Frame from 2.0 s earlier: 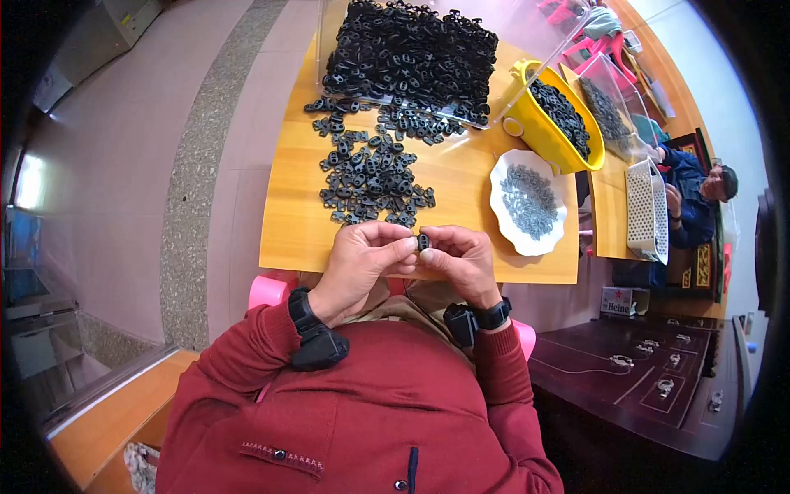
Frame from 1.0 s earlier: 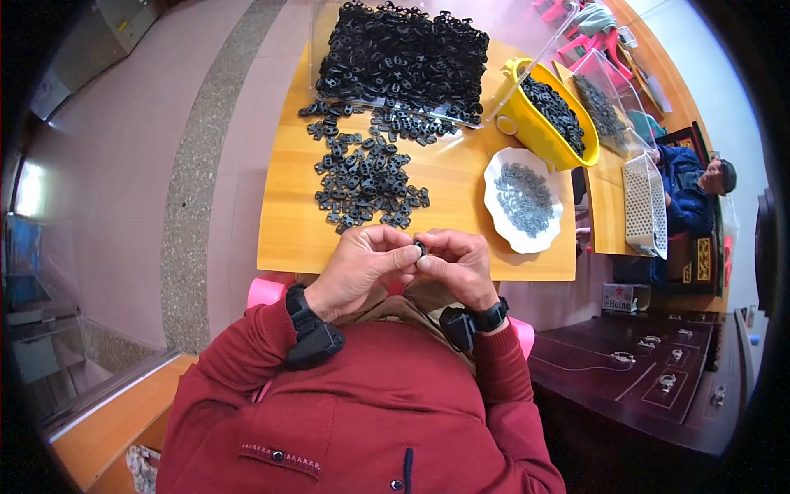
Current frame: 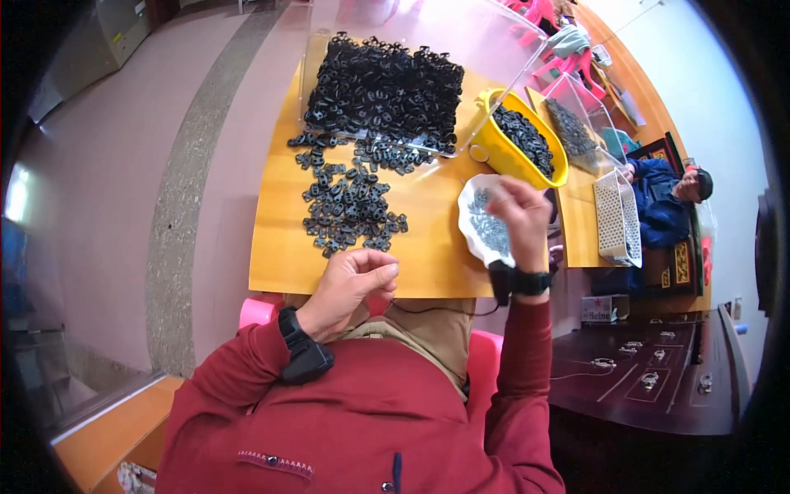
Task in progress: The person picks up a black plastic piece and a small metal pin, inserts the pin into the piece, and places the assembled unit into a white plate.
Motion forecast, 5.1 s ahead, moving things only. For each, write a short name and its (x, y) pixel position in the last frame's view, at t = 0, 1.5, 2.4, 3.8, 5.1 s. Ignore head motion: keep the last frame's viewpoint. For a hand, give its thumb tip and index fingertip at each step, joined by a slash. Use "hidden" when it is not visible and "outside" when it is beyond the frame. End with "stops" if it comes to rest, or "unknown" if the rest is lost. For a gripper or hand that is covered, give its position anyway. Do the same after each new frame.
small metal pin: hidden hidden (506, 244) hidden (401, 264)
right hand: (497, 191)/(496, 180) (478, 240)/(478, 230) (495, 238)/(496, 236) (402, 266)/(401, 264) (407, 268)/(406, 268)

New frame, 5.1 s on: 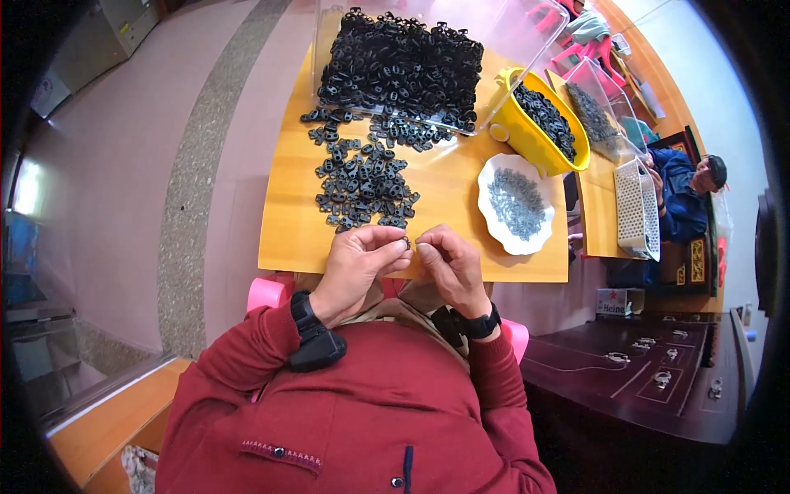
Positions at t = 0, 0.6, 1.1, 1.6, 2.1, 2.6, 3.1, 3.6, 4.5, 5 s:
small black plastic piece: (406, 242) (408, 245) (408, 246) (410, 251) (407, 243) (389, 226) (390, 227) hidden hidden hidden
black plastic piece: hidden hidden hidden hidden hidden (400, 192) (400, 193) (399, 222) (403, 238) (420, 230)
left hand: (400, 243)/(403, 234) (403, 246)/(406, 238) (403, 246)/(407, 239) (406, 253)/(408, 245) (402, 245)/(404, 237) (381, 229)/(384, 221) (382, 228)/(383, 221) (379, 226)/(381, 217) (380, 227)/(382, 219) (384, 231)/(386, 223)
right hand: (423, 248)/(422, 248) (421, 247)/(421, 251) (421, 250)/(420, 252) (418, 251)/(419, 254) (417, 244)/(414, 245) (399, 200)/(400, 182) (403, 191)/(407, 189) (412, 216)/(410, 215) (405, 250)/(401, 230) (421, 240)/(419, 222)

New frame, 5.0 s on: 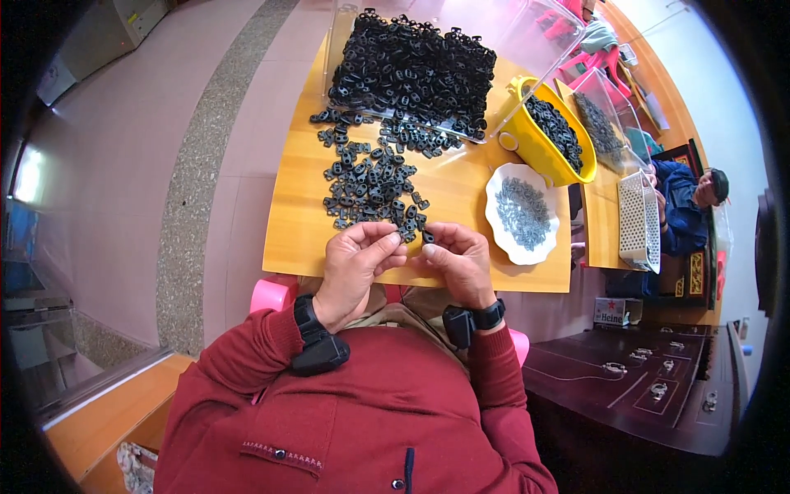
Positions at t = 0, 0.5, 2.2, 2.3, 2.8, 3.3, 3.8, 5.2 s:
black plastic piece: (427, 237) (427, 238) (419, 249) (419, 249) (420, 250) (421, 252) (421, 253) (420, 246)

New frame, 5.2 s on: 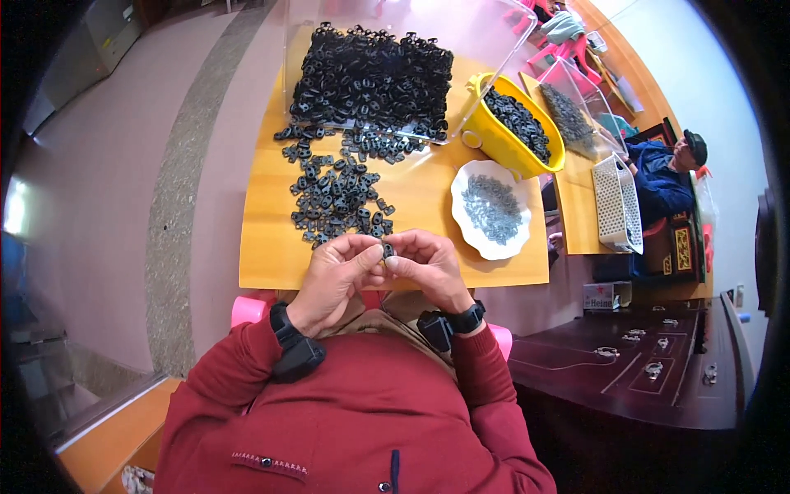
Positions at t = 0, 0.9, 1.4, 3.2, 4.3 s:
right hand: (395, 259)/(389, 240) (472, 195)/(469, 189) (394, 237)/(394, 224) (477, 213)/(477, 212) (484, 220)/(487, 217)

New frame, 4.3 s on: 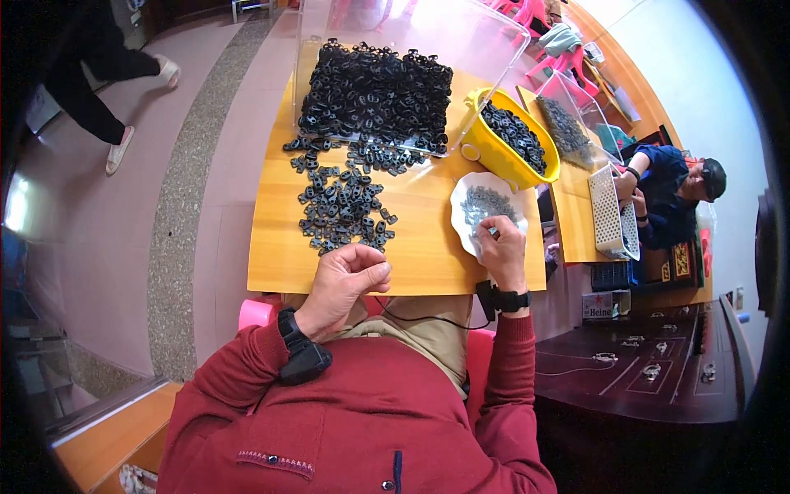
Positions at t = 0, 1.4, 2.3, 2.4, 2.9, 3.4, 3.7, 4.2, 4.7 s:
small metal pin: (492, 232) hidden hidden hidden hidden hidden hidden hidden (398, 262)
left hand: (385, 266)/(383, 260) (388, 272)/(389, 262) (386, 264)/(393, 261) (386, 261)/(394, 259) (387, 264)/(396, 271) (393, 257)/(401, 259) (390, 262)/(399, 266) stops
right hand: (483, 229)/(485, 227) (493, 224)/(493, 223) (403, 265)/(401, 263) (397, 264)/(395, 263) (398, 269)/(393, 268) (406, 254)/(401, 254) (406, 259)/(403, 257) stops

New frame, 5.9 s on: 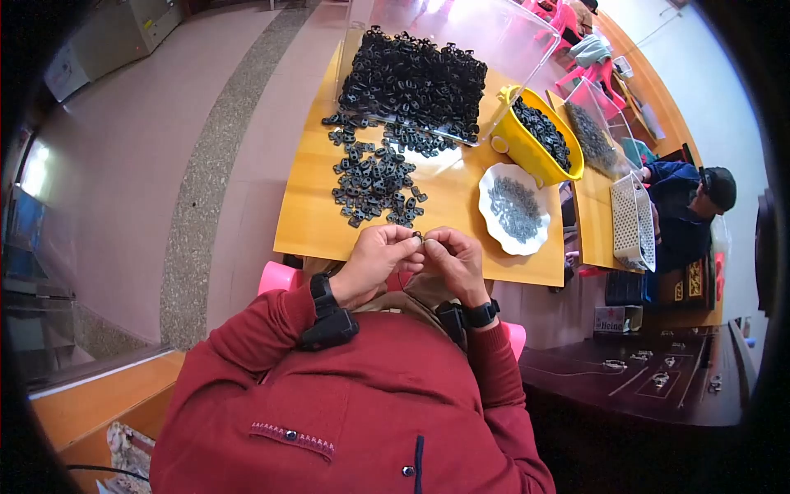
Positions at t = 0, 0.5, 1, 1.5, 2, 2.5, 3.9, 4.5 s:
left hand: (415, 239)/(421, 240) (417, 241)/(422, 245) (417, 243)/(422, 245) (419, 245)/(422, 249) (419, 245)/(425, 247) (417, 242)/(422, 244) (418, 243)/(422, 240) (409, 231)/(411, 228)
right hand: (430, 242)/(425, 241) (431, 241)/(427, 240) (430, 242)/(426, 243) (429, 244)/(427, 245) (430, 244)/(427, 245) (431, 244)/(427, 243) (429, 238)/(425, 246) (441, 198)/(437, 201)

